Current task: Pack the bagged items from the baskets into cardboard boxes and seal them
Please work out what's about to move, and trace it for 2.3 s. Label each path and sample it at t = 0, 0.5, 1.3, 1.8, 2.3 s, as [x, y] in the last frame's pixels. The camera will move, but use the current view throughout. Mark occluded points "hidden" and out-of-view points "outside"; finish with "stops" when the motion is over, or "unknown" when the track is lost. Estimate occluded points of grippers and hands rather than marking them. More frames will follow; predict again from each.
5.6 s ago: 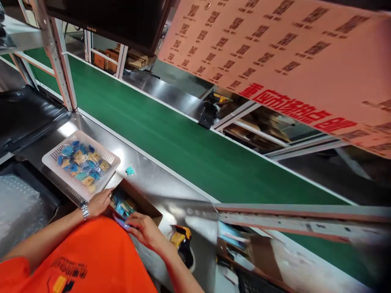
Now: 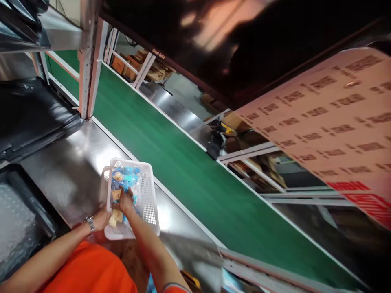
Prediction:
small brown cardboard box: [142, 271] [142, 271] [158, 290] [166, 284] [161, 277]
bunch of bagged blue and yellow items: [121, 202] [133, 223] [167, 282] [142, 267] [151, 277]

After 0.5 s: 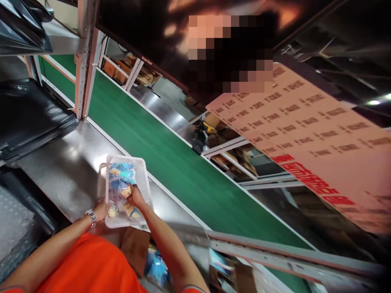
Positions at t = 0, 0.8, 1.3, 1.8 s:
small brown cardboard box: [148, 259] [157, 268] [163, 264] [158, 258]
bunch of bagged blue and yellow items: [131, 214] [164, 260] [141, 253] [150, 259]

